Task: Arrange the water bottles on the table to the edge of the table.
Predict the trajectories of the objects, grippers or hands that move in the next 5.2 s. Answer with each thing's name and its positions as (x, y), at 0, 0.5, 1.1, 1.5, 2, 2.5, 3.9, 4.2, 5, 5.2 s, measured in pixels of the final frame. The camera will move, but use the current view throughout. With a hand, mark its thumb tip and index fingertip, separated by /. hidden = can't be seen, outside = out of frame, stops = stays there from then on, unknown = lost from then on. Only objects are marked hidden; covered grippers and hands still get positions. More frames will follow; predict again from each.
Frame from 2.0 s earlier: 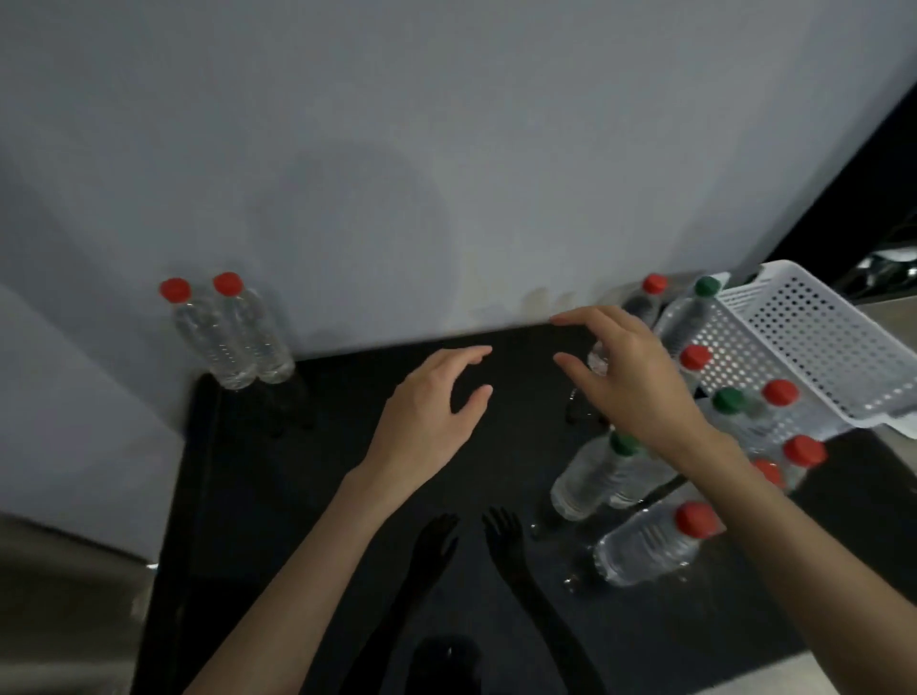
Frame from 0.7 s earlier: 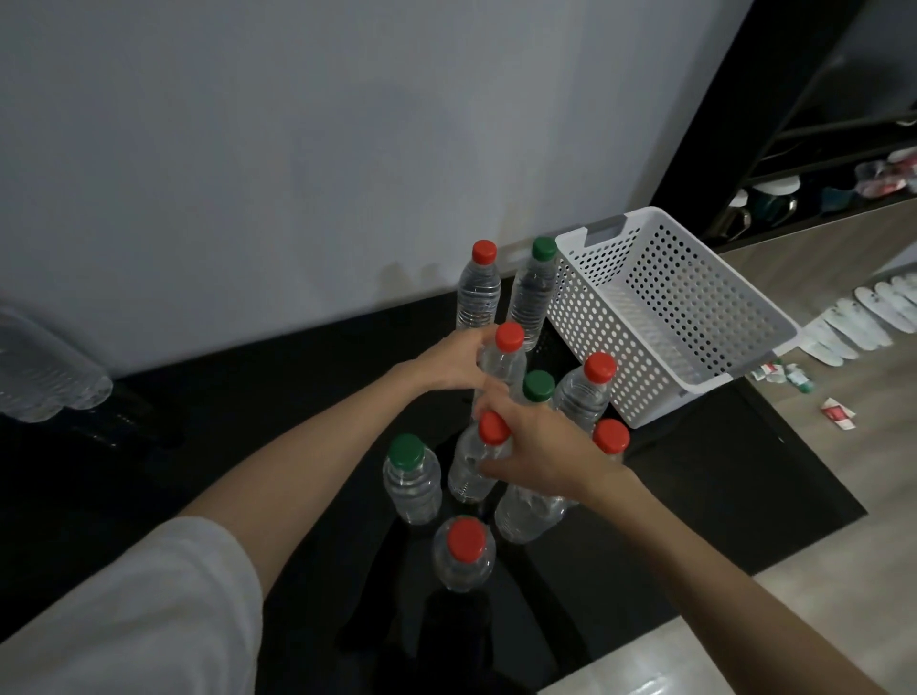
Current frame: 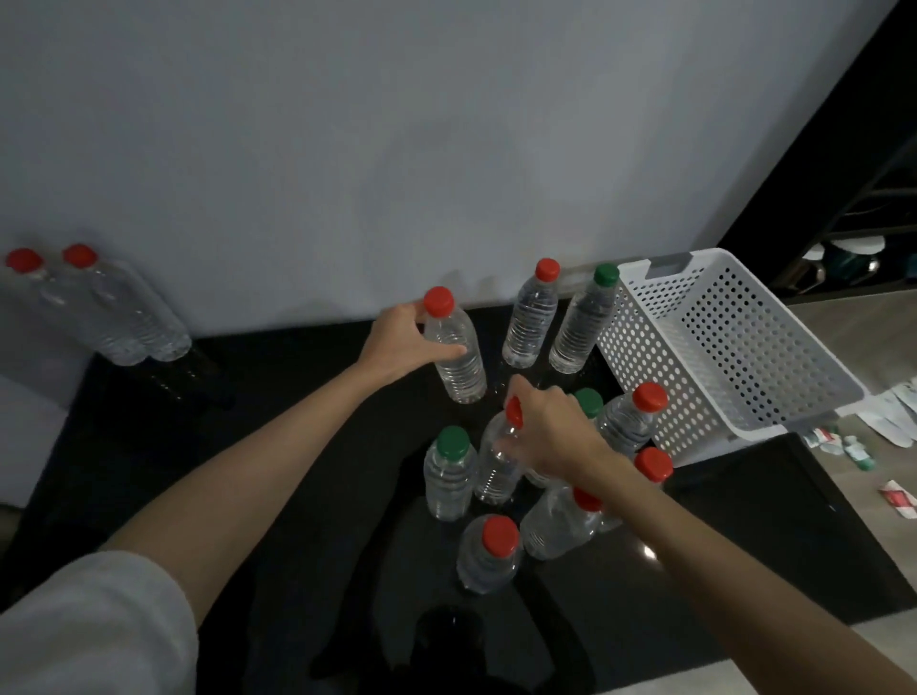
red-capped water bottle: (454, 348) (235, 381) (116, 435) (124, 430) (135, 415) (149, 319) (194, 307) (191, 302) (181, 300) (181, 300)
red-capped water bottle: (502, 456) (372, 367) (221, 429) (227, 428) (232, 418) (217, 317) (214, 294) (219, 295) stops
left hand: (462, 351)/(451, 320) (256, 385)/(239, 353) (150, 439)/(138, 403) (161, 440)/(140, 395) (175, 430)/(123, 387) (180, 329)/(136, 293) (187, 330)/(212, 344) (180, 325)/(206, 340) (146, 335)/(153, 325) (151, 345)/(161, 324)
right hand: (497, 424)/(512, 404) (377, 351)/(383, 320) (221, 426)/(211, 391) (220, 451)/(219, 394) (211, 442)/(237, 374) (201, 336)/(218, 275) (196, 311)/(202, 254) (197, 311)/(217, 258) (207, 303)/(213, 274) (238, 318)/(228, 294)

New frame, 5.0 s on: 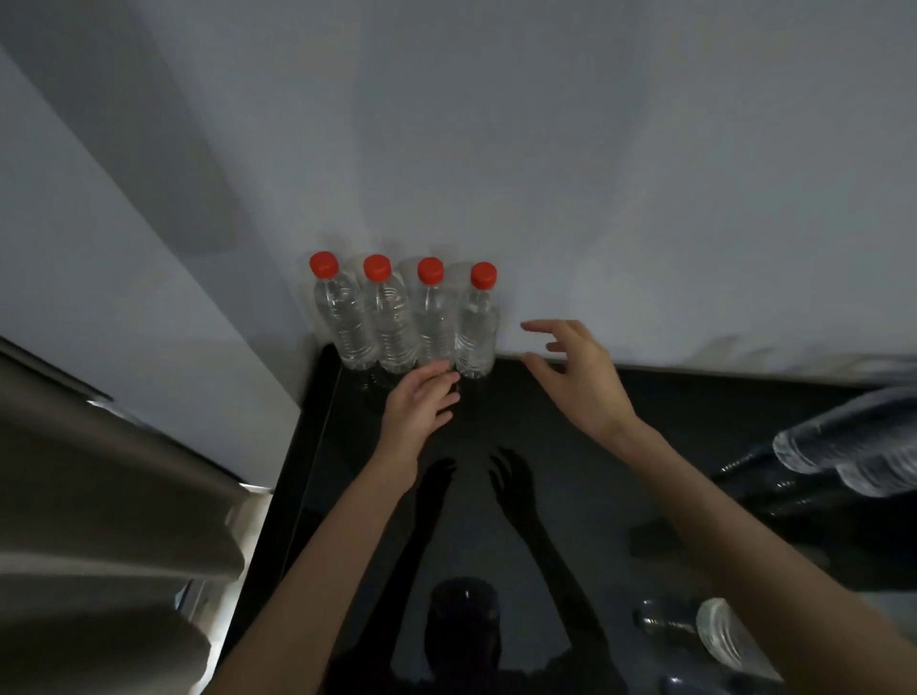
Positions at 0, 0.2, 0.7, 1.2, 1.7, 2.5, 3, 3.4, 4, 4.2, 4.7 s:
green-capped water bottle: (738, 638) (738, 638) (738, 638) (761, 605) (736, 590) (534, 545) (504, 547) (496, 550) (442, 485) (388, 435) (344, 365)
green-capped water bottle: outside outside outside outside outside (721, 584) (668, 556) (659, 543) (557, 494) (486, 449) (392, 368)
left hand: (449, 376)/(449, 363) (500, 415)/(505, 387) (849, 584)/(846, 526) outside/(870, 590) outside/(824, 622) (610, 628)/(582, 558) (560, 615)/(531, 558) (543, 628)/(515, 543) (476, 529)/(436, 465) (411, 463)/(371, 405) (355, 372)/(319, 326)
right hand: (526, 356)/(529, 319) (618, 408)/(610, 375) outside outside outside (735, 590)/(734, 556) (690, 577)/(672, 514) (636, 574)/(684, 504) (536, 522)/(576, 458) (465, 475)/(502, 410) (372, 386)/(400, 332)

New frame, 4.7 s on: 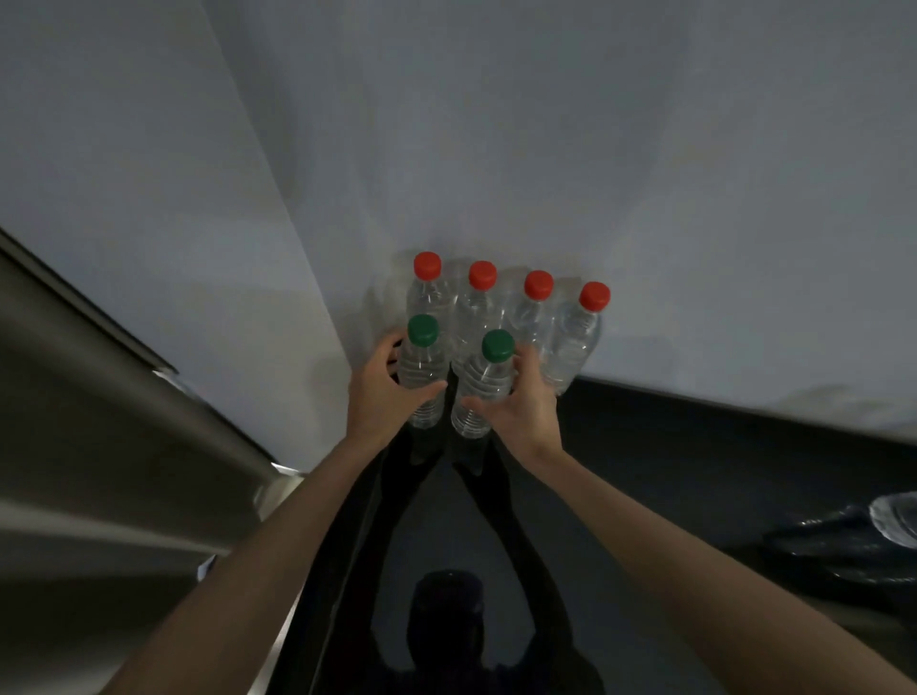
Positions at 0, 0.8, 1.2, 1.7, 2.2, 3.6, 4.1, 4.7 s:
green-capped water bottle: (423, 371) (419, 352) stops
green-capped water bottle: (483, 384) (469, 363) stops
left hand: (446, 384)/(412, 330) (442, 368)/(411, 312) (435, 370)/(408, 309) (465, 416)/(438, 364) outside outside outside outside/(633, 636)
right hand: (464, 402)/(499, 347) (449, 380)/(488, 332) (444, 379)/(488, 335) (571, 420)/(586, 364) outside outside outside outside/(880, 638)

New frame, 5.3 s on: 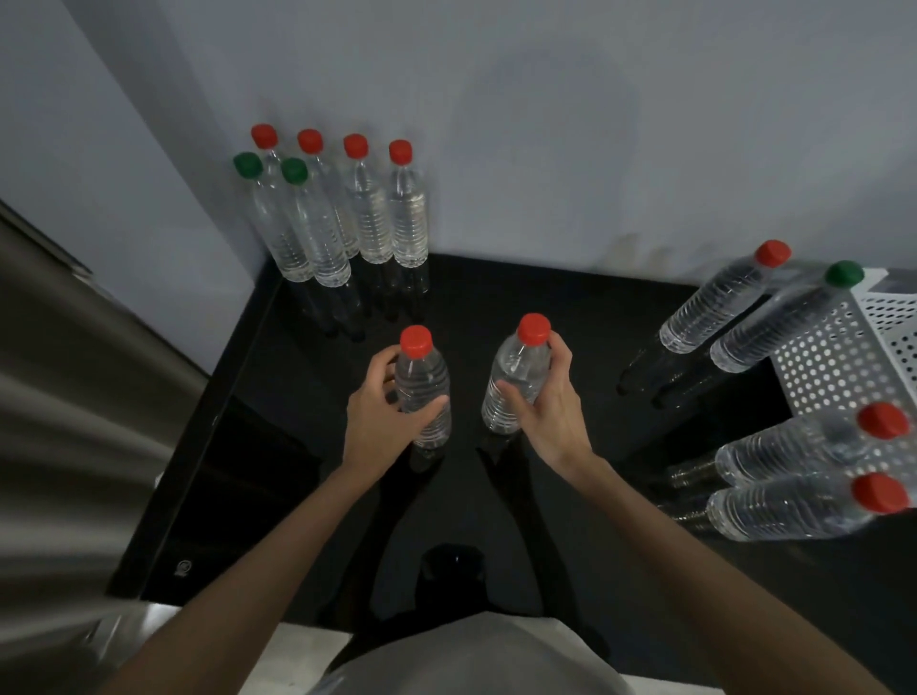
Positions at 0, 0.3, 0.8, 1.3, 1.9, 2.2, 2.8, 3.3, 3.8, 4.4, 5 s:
red-capped water bottle: (423, 387) (429, 304) (438, 210) (441, 203) (447, 227) (444, 220) (444, 210) stops
red-capped water bottle: (516, 374) (502, 296) (491, 216) stops
red-capped water bottle: (800, 507) (800, 507) (800, 507) (800, 507) (800, 507) (800, 507) (800, 507) (800, 507) (800, 507) (822, 505) (683, 440)
red-capped water bottle: (807, 444) (807, 444) (807, 444) (807, 444) (807, 444) (807, 444) (807, 444) (807, 444) (807, 444) (817, 435) (743, 433)
left hand: (445, 403)/(412, 348) (451, 324)/(421, 265) (460, 227)/(434, 181) (464, 224)/(441, 178) (433, 245)/(441, 277) (433, 236)/(447, 249) (441, 235)/(438, 247) (566, 248)/(574, 219) (827, 423)/(840, 379) (847, 554)/(829, 471) (708, 466)/(692, 410)
right hand: (497, 383)/(541, 325) (484, 307)/(531, 248) (475, 224)/(511, 174) (459, 216)/(498, 174) (466, 234)/(491, 178) (461, 227)/(490, 175) (464, 221)/(501, 179) (647, 274)/(653, 236) (903, 427)/outside (816, 462)/(829, 415) (746, 440)/(757, 400)

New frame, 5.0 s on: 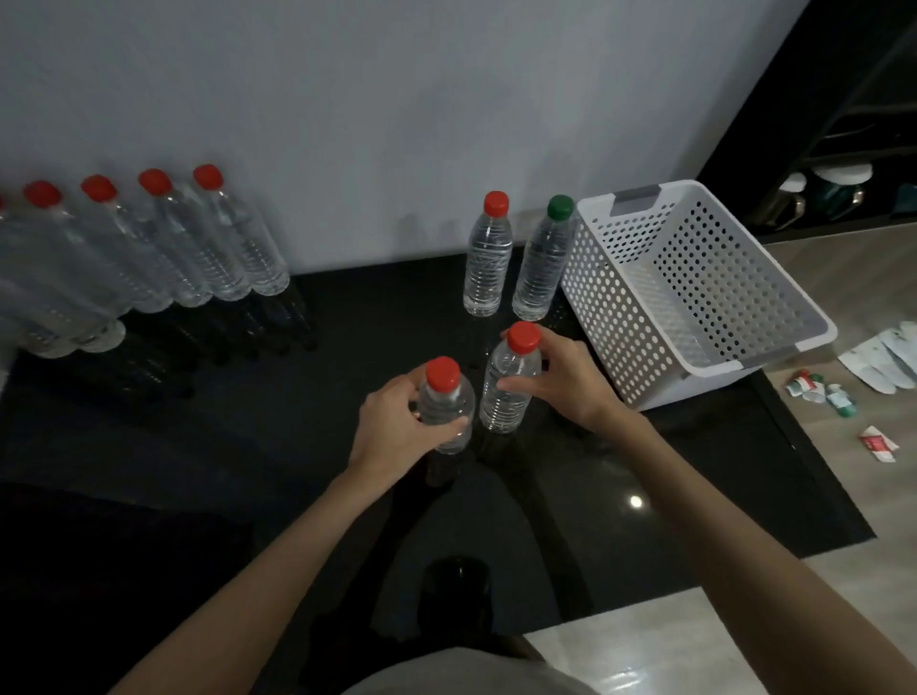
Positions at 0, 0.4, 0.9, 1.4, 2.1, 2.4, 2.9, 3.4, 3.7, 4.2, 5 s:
red-capped water bottle: (446, 404) (261, 412) (199, 427) (172, 424) (70, 297) (67, 273) (80, 280) (98, 280) (97, 279) (90, 282) (90, 284)
red-capped water bottle: (512, 378) (351, 387) (287, 397) (275, 392) (133, 293) (136, 275) (150, 276) stops
left hand: (467, 423)/(447, 373) (288, 428)/(264, 381) (233, 443)/(195, 394) (220, 432)/(149, 386) (106, 302)/(58, 263) (106, 279)/(53, 242) (106, 298)/(61, 271) (94, 295)/(133, 298) (83, 294)/(130, 304) (82, 299)/(121, 316) (364, 216)/(362, 191)
right hand: (499, 387)/(506, 345) (343, 401)/(335, 354) (287, 421)/(277, 357) (255, 414)/(272, 345) (104, 306)/(111, 236) (102, 284)/(118, 224) (114, 288)/(130, 227) (112, 286)/(122, 226) (113, 286)/(125, 228) (100, 284)/(121, 221) (448, 226)/(460, 176)

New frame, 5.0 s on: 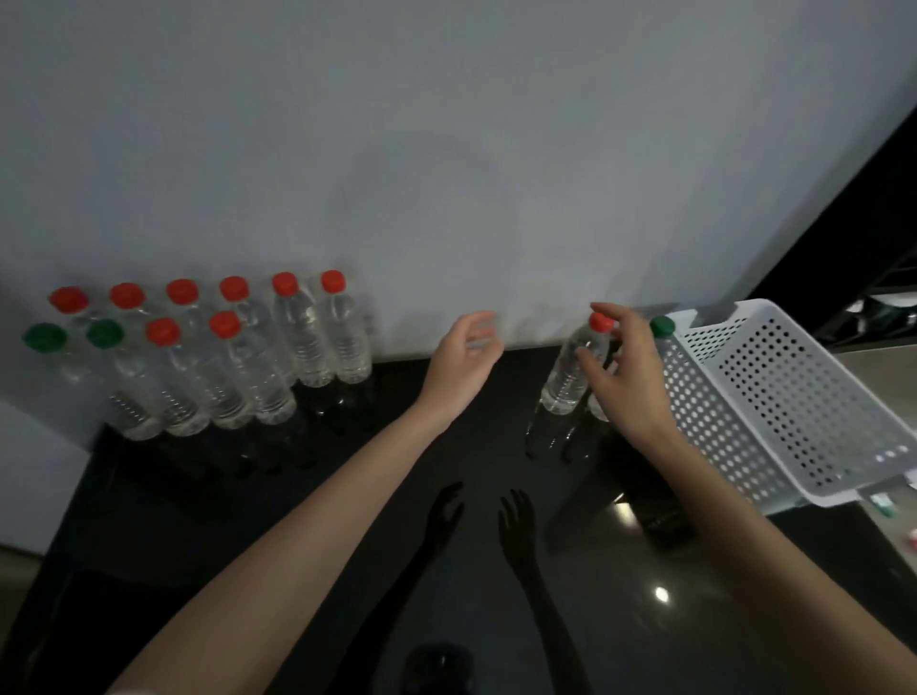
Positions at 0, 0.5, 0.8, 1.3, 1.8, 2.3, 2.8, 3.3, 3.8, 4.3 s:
red-capped water bottle: (199, 375) (199, 375) (199, 375) (199, 375) (199, 375) (199, 375) (199, 375) (189, 377) (230, 369) (273, 361)
red-capped water bottle: (254, 370) (254, 370) (254, 370) (254, 370) (254, 370) (254, 370) (254, 370) (238, 380) (281, 369) (321, 364)
red-capped water bottle: (575, 365) (573, 364) (572, 364) (470, 382) (236, 459) (168, 471) (180, 472) (187, 472) (188, 463) (226, 381)
green-capped water bottle: (652, 344) (639, 367) (634, 367) (532, 403) (312, 452) (237, 452) (250, 449) stops
left hand: (500, 338)/(492, 312) (608, 348)/(593, 303) (607, 334)/(596, 322) (490, 353)/(473, 334) (225, 432)/(212, 414) (128, 451)/(119, 434) (148, 483)/(123, 431) (166, 481)/(130, 426) (170, 459)/(147, 426) (221, 372)/(197, 358)
right hand: (579, 351)/(594, 308) (644, 343)/(643, 310) (641, 340)/(638, 325) (534, 373)/(528, 359) (301, 421)/(291, 406) (207, 426)/(194, 409) (145, 345)/(152, 305) (134, 355)/(157, 320) (210, 333)/(233, 311) (258, 323)/(282, 307)

